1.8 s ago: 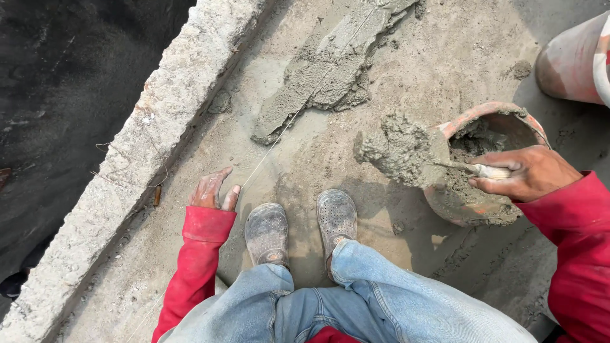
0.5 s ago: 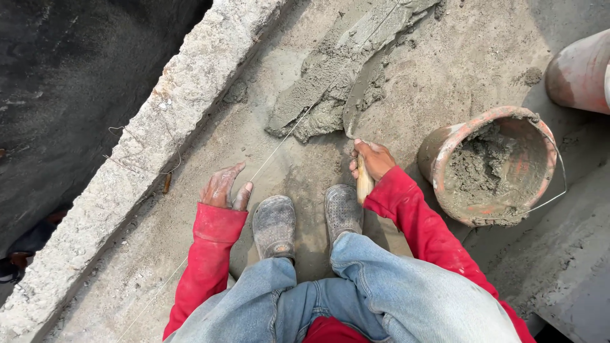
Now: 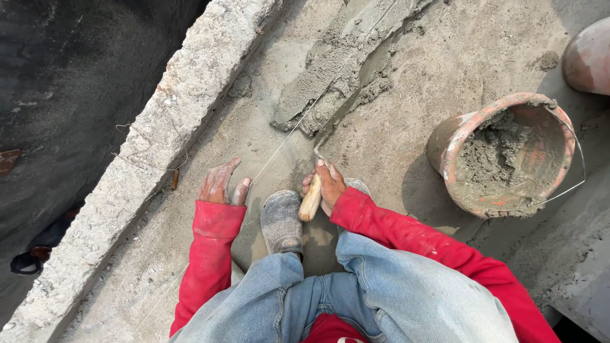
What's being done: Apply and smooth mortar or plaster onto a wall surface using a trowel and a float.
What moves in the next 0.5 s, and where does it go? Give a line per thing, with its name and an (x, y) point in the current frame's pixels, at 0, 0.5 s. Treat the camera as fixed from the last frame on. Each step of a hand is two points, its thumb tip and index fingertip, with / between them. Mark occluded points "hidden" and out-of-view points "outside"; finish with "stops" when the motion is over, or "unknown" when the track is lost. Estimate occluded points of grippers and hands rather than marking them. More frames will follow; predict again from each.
right hand: (320, 160)/(315, 167) (329, 177)/(340, 176)

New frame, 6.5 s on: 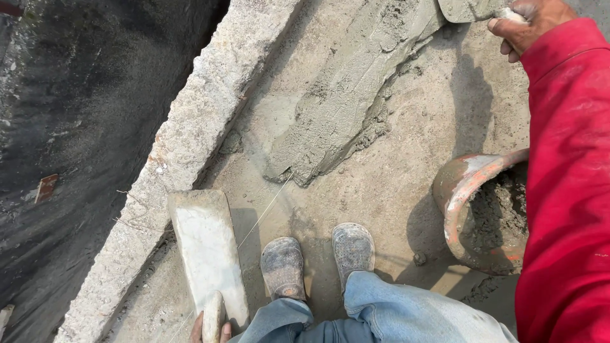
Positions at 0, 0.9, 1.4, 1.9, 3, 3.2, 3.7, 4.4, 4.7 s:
pointed steel trowel with wooden handle: (478, 8) (331, 159) (309, 185) (337, 201) (387, 220) (405, 223) (405, 233) (400, 243) (401, 240)
long white plastering float: hidden (86, 184) (74, 206) (148, 193) (276, 193) (274, 151) (365, 54) outside (368, 10)
right hand: (497, 21)/(503, 23) (361, 190)/(368, 178) (328, 216)/(340, 206) (344, 277)/(349, 241) (380, 233)/(391, 222) (377, 258)/(384, 247) (376, 270)/(381, 260) (376, 279)/(379, 270) (378, 280)/(381, 271)

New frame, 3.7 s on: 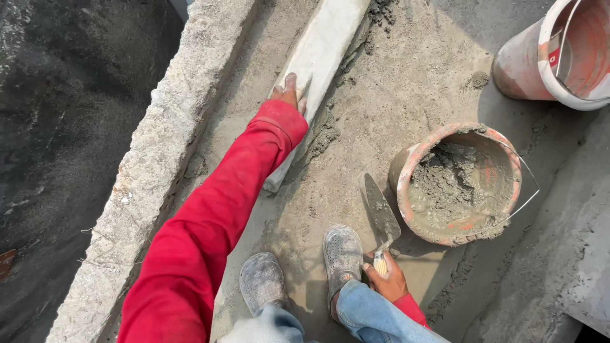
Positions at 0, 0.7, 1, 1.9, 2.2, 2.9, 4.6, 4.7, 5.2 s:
pointed steel trowel with wooden handle: (385, 229) (386, 241) (386, 237) (383, 238) (390, 236) (387, 231) (400, 230) (399, 233) (391, 234)
long white plastering float: (310, 81) (310, 38) (312, 46) (309, 92) (329, 45) (286, 136) hidden (323, 82) (272, 213)
left hand: (301, 101)/(287, 73) (302, 51)/(296, 22) (304, 51)/(297, 31) (298, 104)/(294, 82) (316, 54)/(313, 32) (276, 168)/(275, 147) unknown
right hand: (365, 268)/(369, 258) (369, 278)/(371, 270) (371, 278)/(373, 270) (373, 279)/(375, 270) (377, 278)/(379, 270) (376, 274)/(378, 266) (389, 273)/(391, 265) (389, 274)/(391, 267) (387, 278)/(389, 271)

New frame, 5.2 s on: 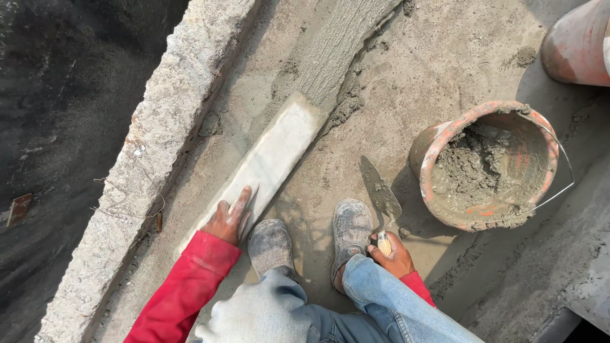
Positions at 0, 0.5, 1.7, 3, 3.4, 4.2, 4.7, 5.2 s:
pointed steel trowel with wooden handle: (384, 205) (384, 207) (388, 200) (385, 198) (409, 229) (416, 224) (400, 197) (368, 228)
long white plastering float: (259, 176) (317, 50) (268, 171) (248, 226) (274, 186) (311, 221) (294, 253) (163, 187)
left hand: (248, 215)/(249, 189) (314, 61)/(314, 25) (258, 217)/(258, 189) (236, 273)/(246, 245) (229, 245)/(238, 210) (287, 229)/(303, 234) (275, 248)/(291, 250) (135, 258)/(116, 234)
right hand: (372, 248)/(375, 240) (374, 248)/(377, 239) (376, 245)/(378, 236) (377, 248)/(379, 237) (377, 260)/(386, 247) (375, 245)/(383, 242) (371, 231)/(381, 225) (359, 245)/(365, 241)

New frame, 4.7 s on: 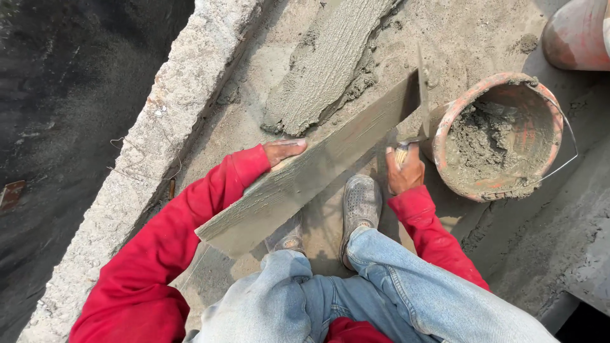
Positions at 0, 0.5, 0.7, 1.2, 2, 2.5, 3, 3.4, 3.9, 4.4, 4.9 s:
pointed steel trowel with wooden handle: (417, 119) (380, 159) (381, 156) (381, 151) (388, 152) (388, 156) (387, 160) (399, 151) (394, 146) stops
long white plastering float: (310, 171) (192, 82) (186, 86) (173, 94) (173, 94) (183, 86) (313, 45) (337, 30) (306, 79) (254, 153) (309, 59)
thin white guide string: hidden (249, 171) (249, 171) (261, 151) (259, 153) (248, 173) stops
left hand: (301, 144)/(312, 156) (164, 130)/(147, 104) (164, 125)/(146, 101) (263, 161)/(251, 146) (261, 165)/(246, 138) (183, 134)/(151, 104) (276, 93)/(272, 49) (331, 39)/(330, 3) (292, 111)/(288, 79) (246, 192)/(235, 164) (300, 73)/(298, 43)
right hand: (386, 154)/(395, 151) (371, 175)/(375, 173) (372, 174)/(376, 172) (371, 172)/(375, 169) (371, 172)/(373, 169) (374, 173)/(375, 170) (372, 178)/(374, 175) (374, 180)/(376, 176) (369, 178)/(371, 176) stops

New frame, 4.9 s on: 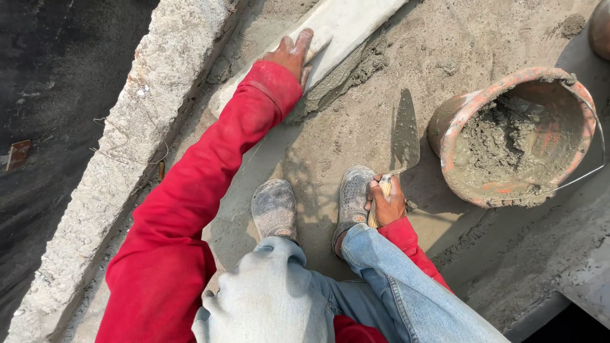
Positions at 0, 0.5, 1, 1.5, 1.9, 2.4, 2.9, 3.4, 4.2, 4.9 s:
pointed steel trowel with wooden handle: (402, 151) (411, 141) (408, 153) (406, 152) (402, 155) (402, 156) (404, 155) (411, 157) (526, 231) (471, 251)
long white plastering float: (319, 43) (256, 166) (161, 103) (140, 96) (136, 102) (136, 102) (136, 102) (136, 102) (174, 57) (227, 20)
thin white guide string: (246, 168) (246, 168) (246, 168) (246, 168) (250, 160) (245, 167) (244, 162) (246, 163) (281, 129) (281, 129)
left hand: (306, 66)/(305, 29) (242, 207)/(241, 177) (144, 168)/(117, 139) (115, 151)/(81, 120) (252, 182)/(243, 161) (246, 184)/(225, 147) (248, 180)/(226, 149) (235, 180)/(226, 159) (153, 98)/(133, 65) (196, 69)/(179, 30)
right hand: (373, 184)/(375, 180) (381, 178)/(385, 175) (384, 181)/(397, 179) (385, 181)/(397, 183) (384, 183)/(396, 183) (383, 183)/(394, 184) (384, 183)/(396, 182) (387, 188)/(397, 187) (485, 197)/(487, 201) (441, 223)/(440, 227)

